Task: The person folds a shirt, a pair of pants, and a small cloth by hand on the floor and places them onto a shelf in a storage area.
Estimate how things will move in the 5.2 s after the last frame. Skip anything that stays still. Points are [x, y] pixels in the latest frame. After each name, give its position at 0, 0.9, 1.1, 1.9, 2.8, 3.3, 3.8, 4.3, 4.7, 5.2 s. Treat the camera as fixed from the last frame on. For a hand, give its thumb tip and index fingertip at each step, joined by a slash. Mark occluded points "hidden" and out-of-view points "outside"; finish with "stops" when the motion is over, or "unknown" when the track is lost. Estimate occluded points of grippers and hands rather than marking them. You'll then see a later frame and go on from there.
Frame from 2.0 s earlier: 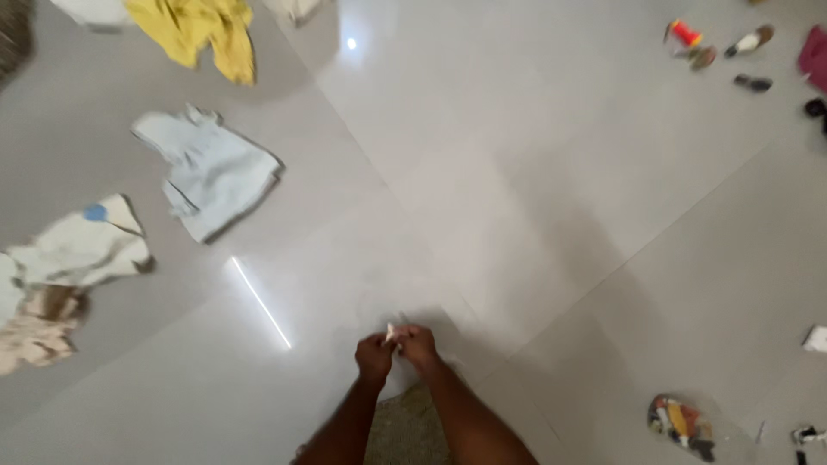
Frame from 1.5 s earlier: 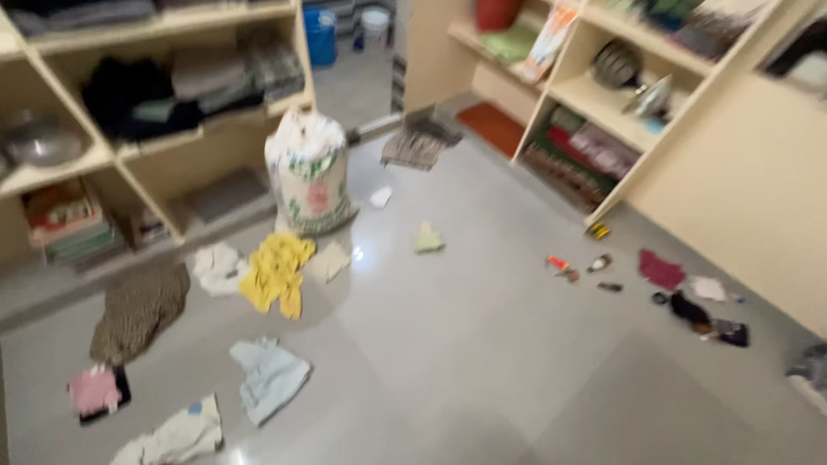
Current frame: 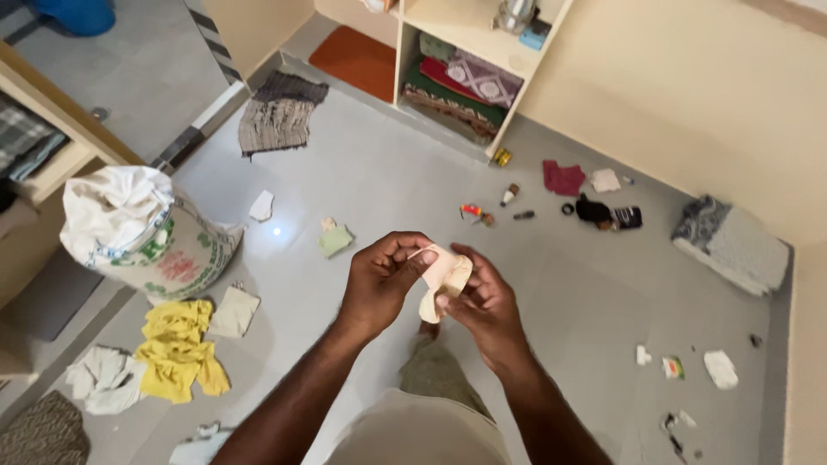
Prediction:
small peach baby sock: [442, 278] [430, 3] outside outside outside outside outside outside stops
left hand: [428, 255]/[433, 247] [400, 20]/[400, 20] outside outside outside outside outside outside outside outside
right hand: [446, 295]/[456, 253] [461, 5]/outside outside outside outside outside outside outside outside outside

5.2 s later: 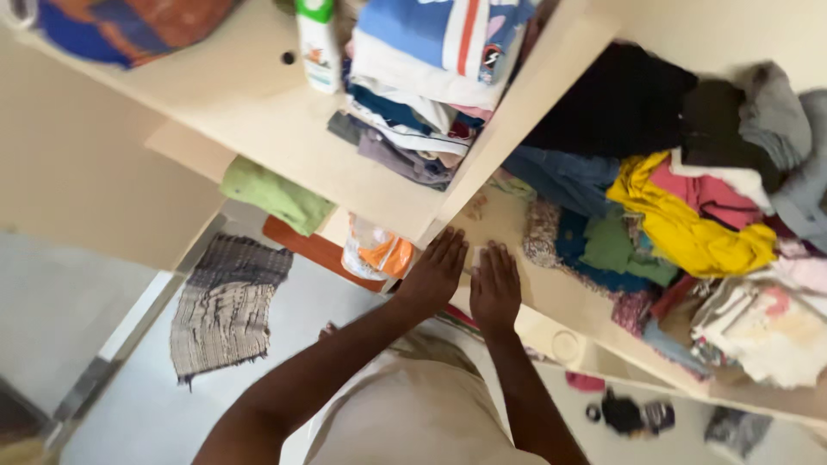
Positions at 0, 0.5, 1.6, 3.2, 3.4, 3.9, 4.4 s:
left hand: [451, 274]/[461, 242] [378, 460]/[369, 433] outside outside outside outside [299, 456]/[295, 460]
right hand: [474, 268]/[482, 249] [466, 304]/[463, 287] outside outside outside outside outside/[296, 464]

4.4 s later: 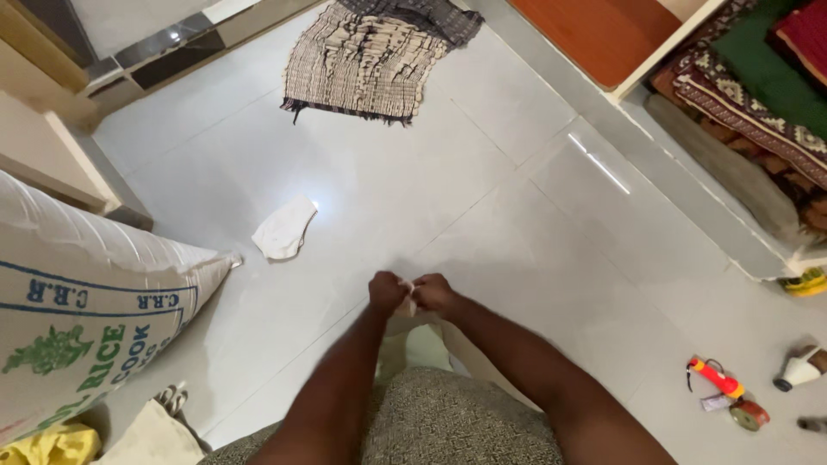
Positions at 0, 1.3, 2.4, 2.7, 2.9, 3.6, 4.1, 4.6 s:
small peach baby sock: [408, 300] hidden hidden hidden hidden hidden hidden outside

